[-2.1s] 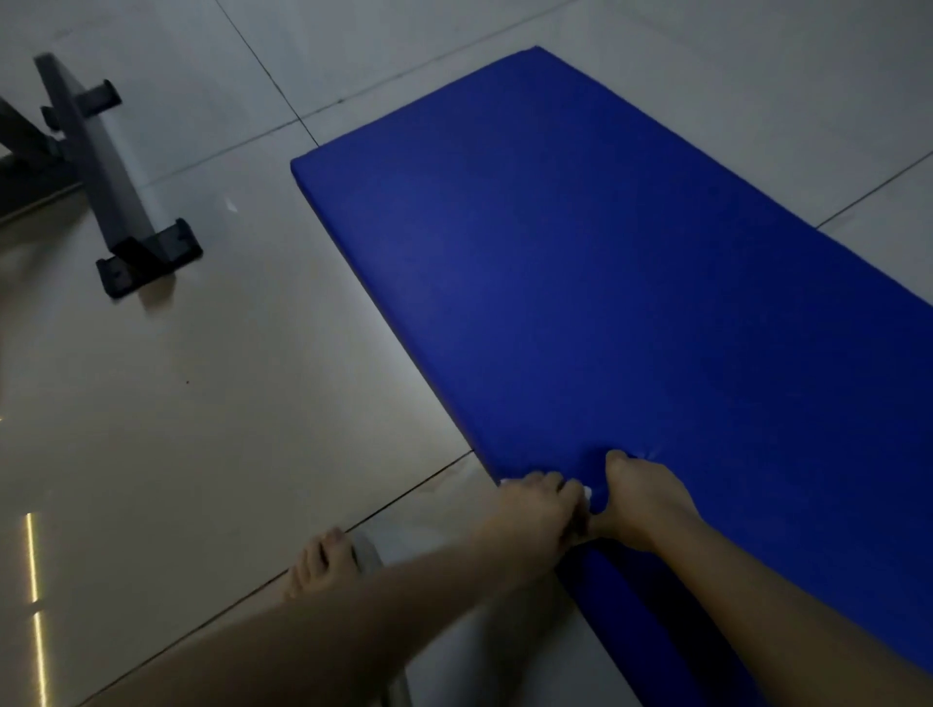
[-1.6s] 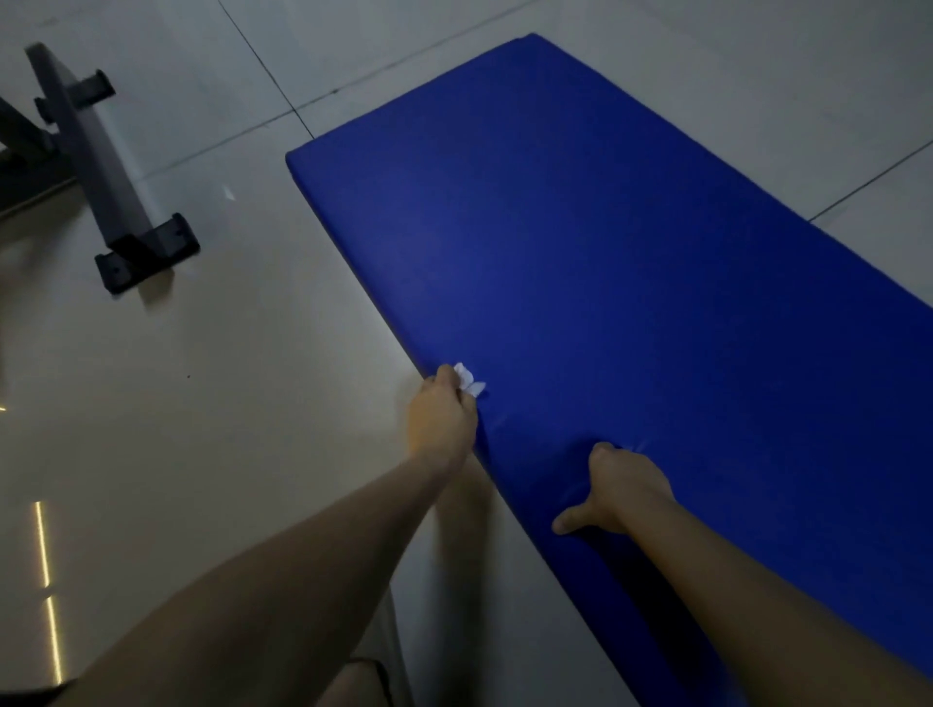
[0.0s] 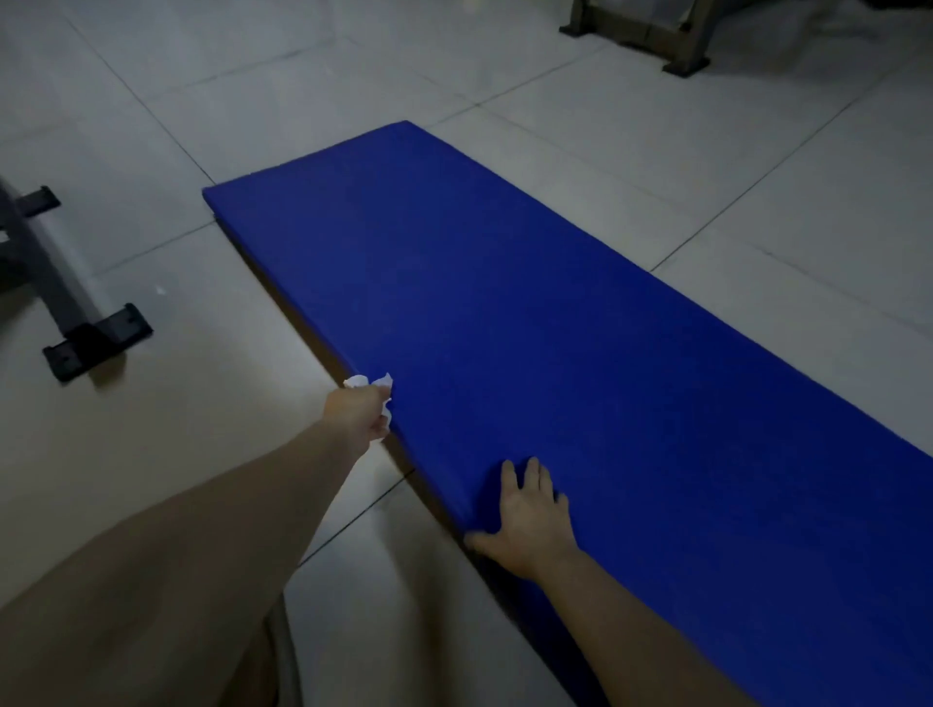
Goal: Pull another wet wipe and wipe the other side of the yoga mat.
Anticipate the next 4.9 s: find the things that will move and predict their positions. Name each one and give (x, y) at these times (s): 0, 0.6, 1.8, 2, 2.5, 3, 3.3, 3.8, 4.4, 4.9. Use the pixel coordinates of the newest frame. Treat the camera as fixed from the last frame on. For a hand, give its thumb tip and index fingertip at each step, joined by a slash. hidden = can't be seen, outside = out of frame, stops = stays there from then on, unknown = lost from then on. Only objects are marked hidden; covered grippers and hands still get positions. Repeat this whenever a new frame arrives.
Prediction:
blue yoga mat: (605, 408) (546, 376) stops
crumpled white wet wipe: (378, 389) (375, 398) (438, 464) (380, 393) (467, 509) (398, 401) (489, 514) (405, 413) (386, 381) (474, 500)
left hand: (389, 376)/(377, 382) (389, 397)/(363, 394) (447, 464)/(445, 456) (376, 388)/(370, 385) (463, 518)/(462, 510) (397, 397)/(391, 402) (490, 527)/(487, 514) (406, 407)/(399, 420) (386, 376)/(373, 384) (475, 492)/(469, 507)
right hand: (465, 538)/(511, 455) (476, 514)/(511, 467) (496, 500)/(533, 478) (494, 501)/(533, 479) (493, 501)/(532, 477) (504, 526)/(535, 481) stops

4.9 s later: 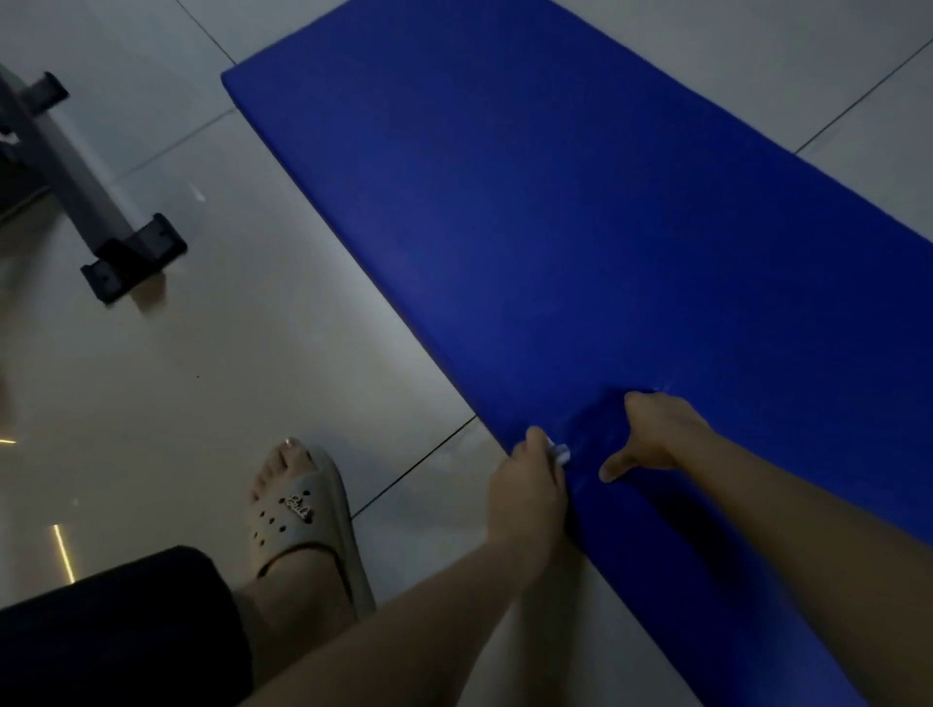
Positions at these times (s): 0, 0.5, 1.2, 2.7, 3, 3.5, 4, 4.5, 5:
blue yoga mat: (656, 303) (676, 337) (597, 278) (578, 269) stops
crumpled white wet wipe: (558, 453) (552, 444) (429, 349) (448, 380) (557, 468) (510, 425) (434, 369) (600, 524) (478, 425)
left hand: (559, 444)/(552, 461) (563, 438)/(534, 450) (440, 341)/(419, 351) (449, 377)/(445, 391) (555, 477)/(549, 467) (513, 430)/(506, 437) (434, 370)/(428, 378) (588, 536)/(593, 515) (484, 424)/(486, 445)
right hand: (597, 480)/(635, 430) (607, 600)/(675, 505) (556, 533)/(580, 432) (612, 560)/(649, 455) (608, 561)/(648, 456) (610, 561)/(653, 456) (611, 560)/(651, 463) stops

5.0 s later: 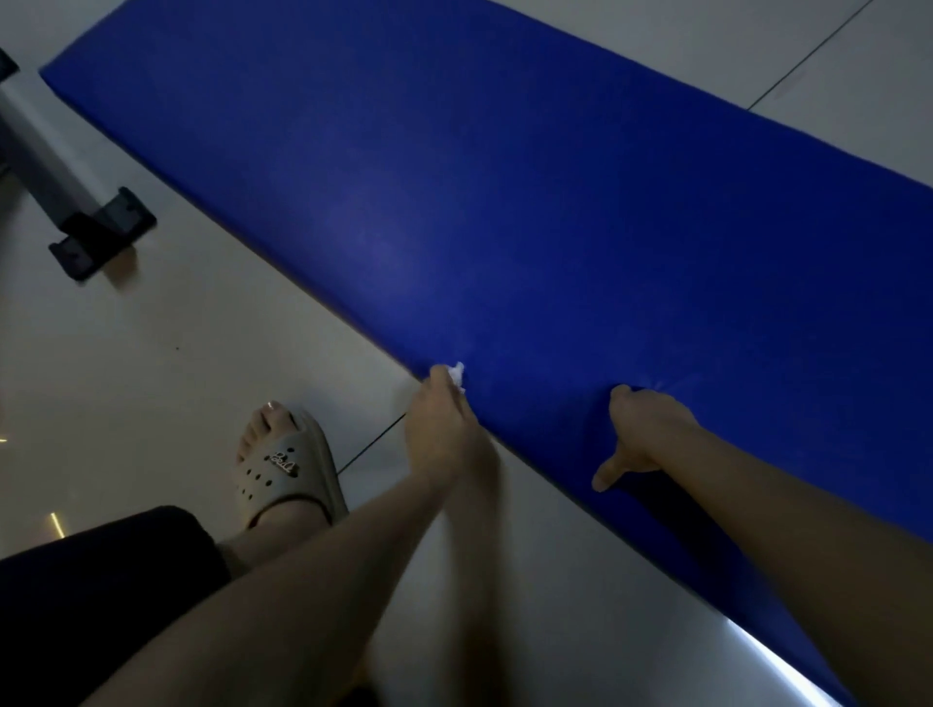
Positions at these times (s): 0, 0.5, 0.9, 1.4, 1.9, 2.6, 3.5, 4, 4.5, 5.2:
blue yoga mat: (554, 224) (554, 224) (554, 224) (550, 227) (578, 199) (476, 189) stops
crumpled white wet wipe: (456, 376) (506, 386) (556, 410) (520, 418) (515, 350) (387, 304) (517, 417) (451, 356) (436, 356) (473, 351)
left hand: (461, 374)/(465, 395) (503, 391)/(497, 387) (555, 413)/(551, 421) (521, 405)/(497, 425) (525, 360)/(515, 345) (402, 301)/(376, 308) (522, 430)/(522, 412) (454, 350)/(445, 370) (437, 346)/(426, 361) (463, 350)/(455, 343)
right hand: (589, 493)/(627, 408) (591, 494)/(625, 402) (591, 491)/(624, 404) (606, 516)/(660, 441) (626, 520)/(652, 427) (587, 465)/(617, 426) (584, 466)/(614, 404) (586, 464)/(615, 395) (584, 464)/(613, 405) (583, 465)/(613, 411)

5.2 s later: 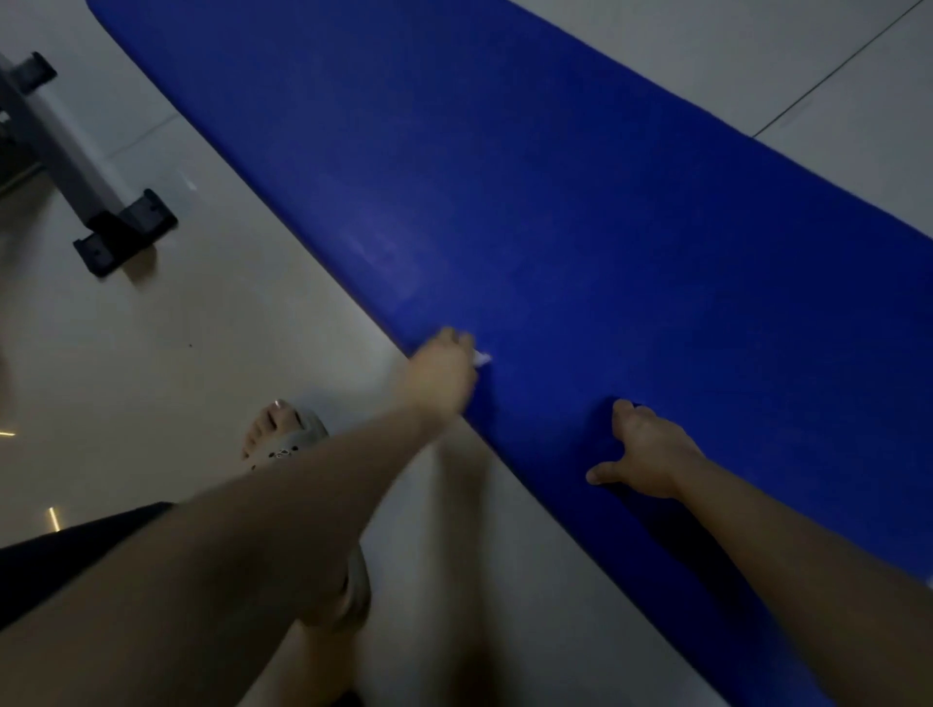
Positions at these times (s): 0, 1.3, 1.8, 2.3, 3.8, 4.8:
blue yoga mat: (488, 201) (488, 201) (485, 199) (451, 139) (453, 157) (453, 157)
crumpled white wet wipe: (480, 359) (603, 494) (605, 497) (478, 360) (536, 438) (627, 572)
left hand: (470, 358)/(462, 351) (602, 500)/(594, 507) (601, 483)/(567, 497) (494, 347)/(464, 359) (546, 458)/(543, 447) (614, 610)/(626, 584)
right hand: (585, 477)/(617, 424) (585, 474)/(616, 416) (660, 563)/(736, 490) (587, 473)/(655, 432) (595, 498)/(639, 456) (633, 499)/(645, 461)

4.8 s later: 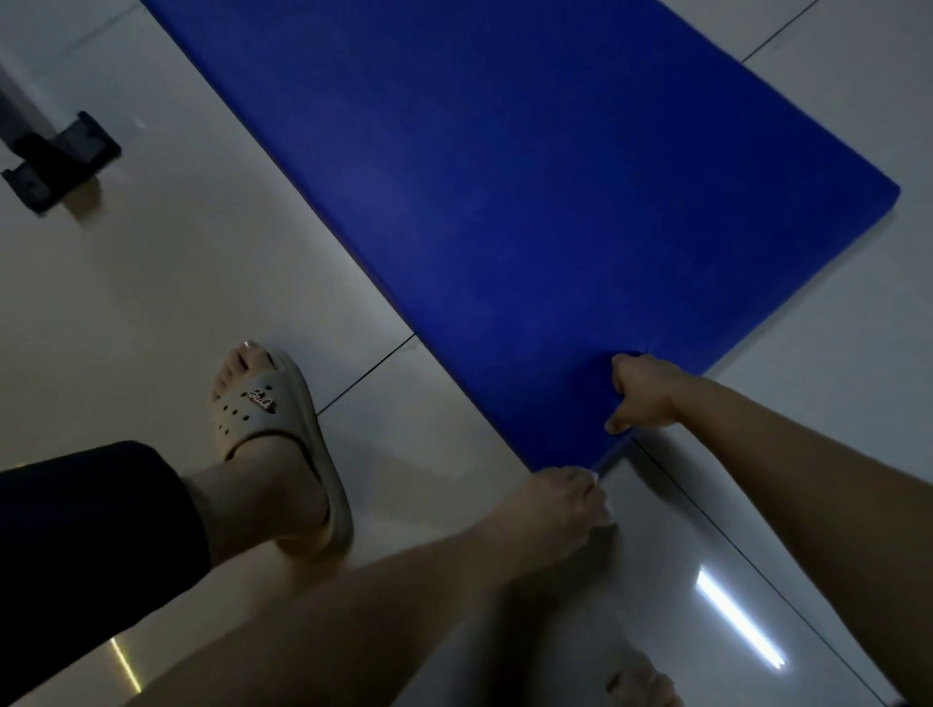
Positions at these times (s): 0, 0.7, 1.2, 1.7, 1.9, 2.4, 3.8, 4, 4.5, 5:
blue yoga mat: (430, 87) (430, 87) (430, 87) (372, 29) (398, 41) (402, 81) (499, 145) stops
crumpled white wet wipe: (599, 496) (599, 482) (558, 413) (604, 502) (633, 463) (507, 487) (477, 519) (649, 417) (615, 426) (579, 437)
left hand: (585, 529)/(597, 507) (591, 482)/(588, 475) (540, 410)/(534, 408) (526, 425)/(522, 426) (534, 398)/(458, 391) (476, 442)/(462, 427) (494, 474)/(480, 391) (498, 472)/(484, 389) (498, 472)/(484, 391) (520, 430)/(513, 389)
right hand: (606, 429)/(619, 393) (604, 430)/(617, 394) (587, 411)/(589, 399) (602, 495)/(601, 517) (630, 470)/(626, 472) (513, 517)/(499, 482) (477, 524)/(477, 507) (650, 432)/(648, 413) (616, 433)/(614, 423) (573, 446)/(575, 438)

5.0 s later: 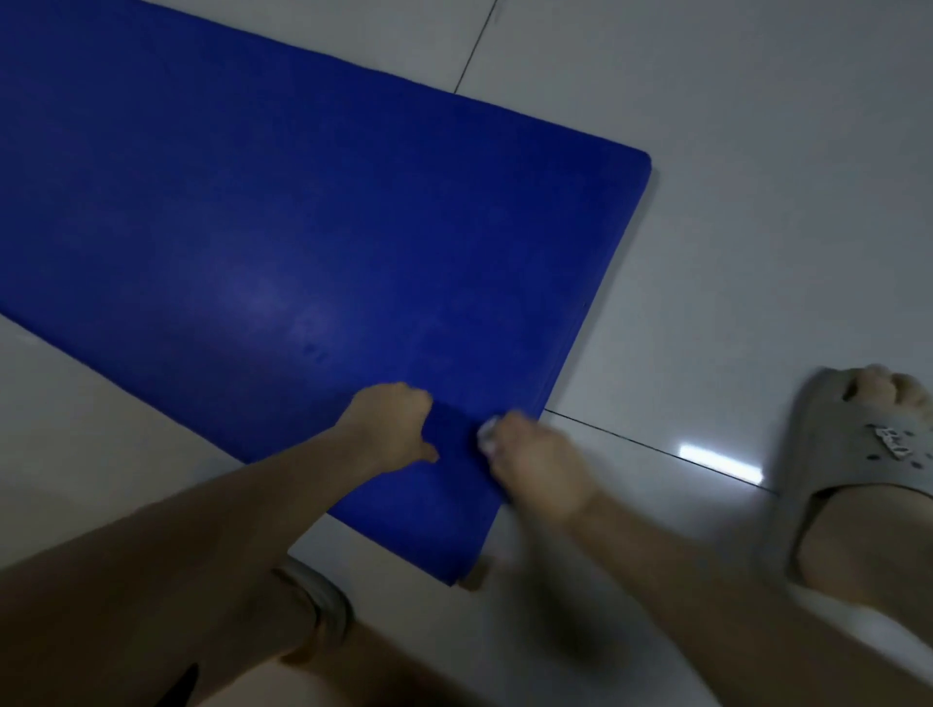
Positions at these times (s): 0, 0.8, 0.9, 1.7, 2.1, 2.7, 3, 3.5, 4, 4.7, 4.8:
crumpled white wet wipe: (488, 434) (563, 319) (511, 400) (481, 447) (586, 230) (556, 309) (634, 162) (574, 275) (628, 176) (600, 237) (575, 289)
left hand: (436, 456)/(407, 425) (462, 425)/(461, 351) stops
right hand: (486, 446)/(486, 438) (561, 330)/(562, 320) (514, 407)/(511, 403) (482, 459)/(484, 456) (590, 232)/(597, 225) (560, 320)/(554, 313) (644, 176)/(646, 166) (577, 284)/(578, 290) (634, 183)/(635, 184) (604, 246)/(602, 246) (579, 299)/(573, 299)

